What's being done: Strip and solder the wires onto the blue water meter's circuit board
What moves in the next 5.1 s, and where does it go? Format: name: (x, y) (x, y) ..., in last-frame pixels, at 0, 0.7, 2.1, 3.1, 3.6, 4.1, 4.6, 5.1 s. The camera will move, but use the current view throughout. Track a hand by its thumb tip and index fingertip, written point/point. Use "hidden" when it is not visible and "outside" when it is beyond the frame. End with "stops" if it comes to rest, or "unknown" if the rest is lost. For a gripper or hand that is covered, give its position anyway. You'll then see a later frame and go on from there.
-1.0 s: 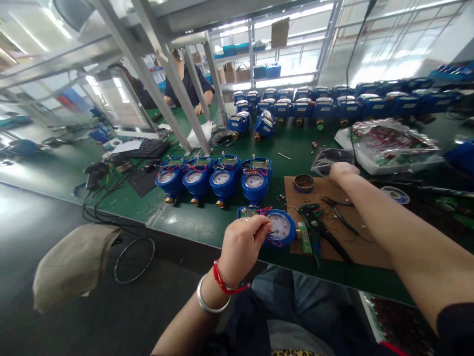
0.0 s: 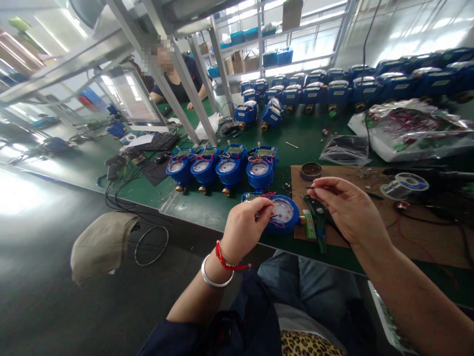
green and black wire stripper: (317, 213) (317, 213) (317, 213) (317, 213) (317, 213) (317, 213) (356, 216) (311, 233)
small black heat-shrink sleeve: (309, 187) (283, 203) (277, 204) hidden hidden hidden hidden hidden
right hand: (316, 188)/(315, 183) (290, 208)/(286, 204) (281, 206)/(279, 207) (284, 214)/(282, 214) (309, 221)/(318, 206) (319, 228)/(329, 209) (356, 229)/(321, 216) (303, 249)/(294, 253)

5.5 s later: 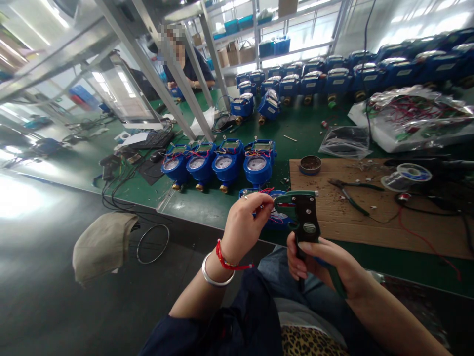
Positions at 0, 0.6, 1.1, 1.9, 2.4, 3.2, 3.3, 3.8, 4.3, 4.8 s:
green and black wire stripper: (308, 227) (327, 226) (322, 230) (320, 206) (326, 211) (312, 229) (312, 229) (311, 230) (322, 229) (338, 207)
left hand: (271, 205)/(274, 207) (275, 208)/(276, 207) (280, 209)/(281, 212) (281, 214)/(279, 217) (278, 211)/(278, 214) stops
right hand: (298, 246)/(293, 254) (314, 244)/(302, 242) (311, 247)/(297, 244) (303, 221)/(290, 210) (311, 229)/(297, 218) (309, 245)/(300, 254) (308, 245)/(301, 255) (302, 246)/(300, 256) (313, 241)/(304, 246) (326, 218)/(330, 211)

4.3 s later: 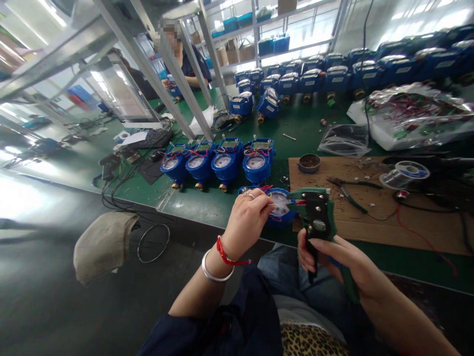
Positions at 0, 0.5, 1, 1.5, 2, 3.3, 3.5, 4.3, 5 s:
green and black wire stripper: (319, 225) (336, 204) (331, 202) (328, 204) stops
right hand: (311, 238)/(302, 243) (325, 216)/(328, 209) (326, 212)/(333, 204) (289, 208)/(286, 203) (284, 200)/(282, 204) (287, 206)/(283, 206) (284, 206)/(281, 208) (281, 207)/(279, 212) (285, 205)/(281, 211)

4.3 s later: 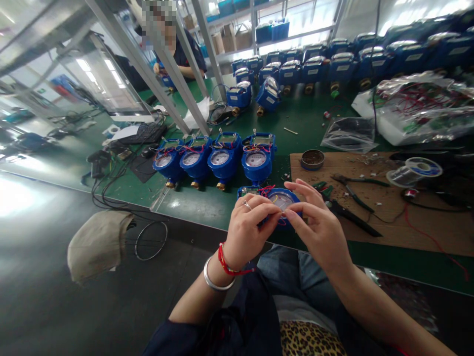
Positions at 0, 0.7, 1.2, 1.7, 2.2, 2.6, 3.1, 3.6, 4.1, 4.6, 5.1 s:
round tin of soldering flux: (313, 159) (313, 159) (313, 159) (313, 159) (313, 159) (313, 159) (313, 159) (313, 160) (312, 158) (330, 175) (305, 215)
thin water meter wires: (282, 212) (282, 210) (279, 206) (280, 205) (275, 202) (273, 202) (272, 204) (271, 205) (270, 204) (272, 207) (277, 209)
left hand: (281, 214)/(282, 215) (277, 211)/(280, 211) (277, 210)/(279, 212) (273, 207)/(278, 205) (270, 205)/(276, 203) (268, 205)/(273, 203) (267, 201)/(269, 206) (267, 202)/(270, 205) (266, 203)/(266, 205) (270, 206)/(270, 208) (276, 209)/(279, 213)
right hand: (286, 211)/(284, 217) (291, 210)/(286, 215) (323, 205)/(313, 206) (383, 168)/(370, 163) (337, 142)/(339, 142) (338, 143)/(342, 143) (295, 204)/(292, 204) (312, 172)/(331, 148) (309, 165)/(324, 143) (331, 192)/(334, 161) (299, 235)/(295, 196)

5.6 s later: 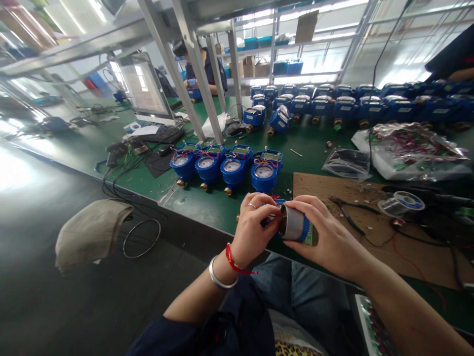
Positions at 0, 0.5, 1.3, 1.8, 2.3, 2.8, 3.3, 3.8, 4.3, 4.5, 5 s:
round tin of soldering flux: (295, 224) (311, 208) (323, 196) (327, 185) (323, 180) stops
thin water meter wires: (281, 214) (273, 211) (272, 211) (275, 210) (276, 208) (275, 209) (274, 210) (274, 208) (274, 209) (275, 208) (275, 212)
left hand: (279, 216)/(284, 218) (271, 209)/(272, 212) (269, 207)/(271, 210) (271, 208)/(272, 211) (273, 208)/(272, 209) (271, 207)/(274, 210) (271, 208)/(274, 210) (271, 208)/(273, 210) (271, 208)/(273, 211) (271, 209)/(273, 211) (272, 211)/(274, 214)
right hand: (288, 241)/(285, 206) (310, 217)/(310, 192) (326, 199)/(324, 178) (321, 185)/(334, 177) (327, 183)/(335, 173) (293, 219)/(290, 213) (280, 219)/(274, 214) (279, 218)/(274, 214) (279, 216)/(275, 211) (280, 216)/(274, 211) (280, 222)/(282, 208)

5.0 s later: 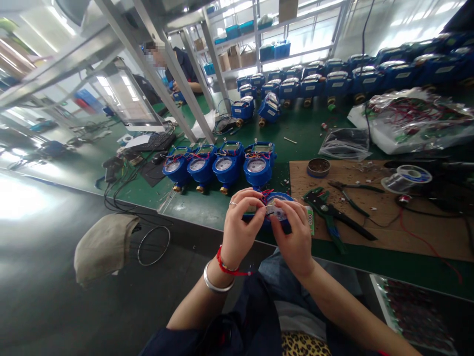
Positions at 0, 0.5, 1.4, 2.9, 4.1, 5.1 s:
black soldering iron: (441, 163) (441, 163) outside outside (418, 232) hidden
thin water meter wires: (267, 208) (271, 204) (277, 201) (277, 199) (276, 199) (274, 204)
left hand: (263, 207)/(266, 210) (268, 204)/(270, 210) (273, 202)/(274, 203) (273, 201)/(274, 202) (272, 201)/(274, 202) (266, 204)/(270, 209)
right hand: (274, 217)/(274, 202) (282, 220)/(286, 201) outside (451, 210)/(460, 199) (382, 223)/(386, 216) unknown

